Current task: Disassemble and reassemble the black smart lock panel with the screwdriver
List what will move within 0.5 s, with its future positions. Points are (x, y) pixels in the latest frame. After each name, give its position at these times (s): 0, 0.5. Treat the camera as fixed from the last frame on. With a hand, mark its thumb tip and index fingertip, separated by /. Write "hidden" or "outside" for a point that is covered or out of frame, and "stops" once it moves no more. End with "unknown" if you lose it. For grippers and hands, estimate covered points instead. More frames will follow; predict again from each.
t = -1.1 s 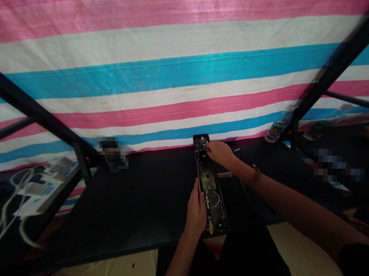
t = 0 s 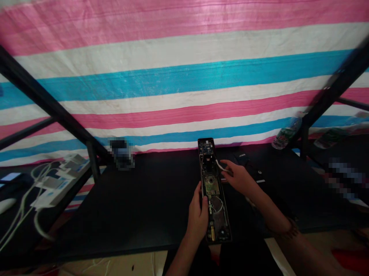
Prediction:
white sleeved cable: (224, 169) (226, 197)
left hand: (204, 195)/(202, 182) (219, 198)/(219, 188)
right hand: (223, 171)/(219, 161) (227, 192)/(222, 180)

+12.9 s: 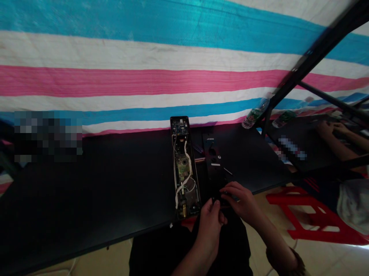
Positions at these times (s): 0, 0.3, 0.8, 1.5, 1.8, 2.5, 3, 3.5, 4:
black lock cover plate: (216, 166) (215, 166) (216, 165) (216, 165) (216, 166) (215, 166) (215, 166) (217, 166) (231, 162)
left hand: (222, 197)/(219, 202) (223, 197)/(221, 204) (222, 196)/(220, 201) (221, 196)/(219, 202) (221, 195)/(219, 203) (219, 194)/(219, 203) (219, 196)/(221, 204) (224, 200)/(225, 212) (211, 216)/(215, 222)

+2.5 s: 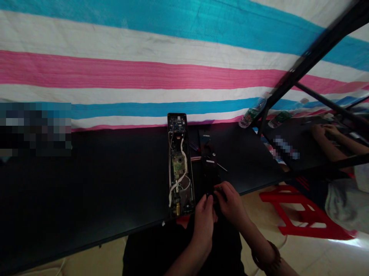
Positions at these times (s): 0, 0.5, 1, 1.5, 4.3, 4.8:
black lock cover plate: (210, 164) (211, 164) (213, 165) (227, 160) (183, 191) (189, 182)
white sleeved cable: (185, 173) (185, 173) (185, 173) (185, 173) (180, 194) (185, 194)
left hand: (214, 193)/(214, 201) (214, 195)/(216, 202) (219, 198)/(219, 210) (205, 215)/(209, 221) (166, 169)/(175, 174) (185, 190)/(166, 159)

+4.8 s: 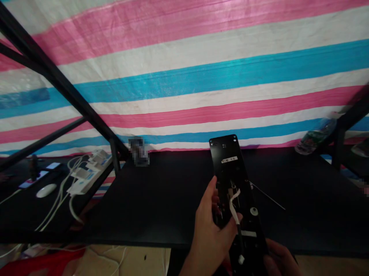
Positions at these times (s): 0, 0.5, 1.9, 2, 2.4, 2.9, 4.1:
black lock cover plate: (239, 205) (236, 196) (225, 184) (226, 184) stops
screwdriver with purple and red handle: (254, 185) (254, 185) (254, 185) (254, 185) (254, 185) (248, 177) (308, 204)
white sleeved cable: (236, 217) (239, 217) (234, 203) stops
left hand: (236, 213)/(218, 178) (236, 215)/(247, 208) (223, 198)/(214, 185) (223, 198)/(214, 184) (221, 201)/(213, 186) (203, 202)/(202, 196) (209, 194)/(208, 195)

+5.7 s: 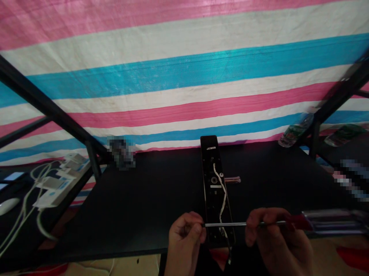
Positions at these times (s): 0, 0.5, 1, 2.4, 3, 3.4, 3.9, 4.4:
screwdriver with purple and red handle: (283, 223) (304, 226) (251, 212) (232, 118) (224, 115) (217, 117) (223, 115) (227, 117)
small black screw: (203, 225) (210, 240) hidden hidden hidden hidden hidden hidden
left hand: (200, 222)/(200, 226) (209, 241)/(208, 245) (245, 246)/(244, 231) (211, 184)/(201, 172) stops
right hand: (267, 226)/(265, 227) (281, 227)/(272, 226) (253, 209)/(251, 209) (226, 120)/(225, 124) (219, 120)/(219, 124) (214, 123)/(214, 126) (215, 123)/(218, 125) (217, 121)/(221, 125)

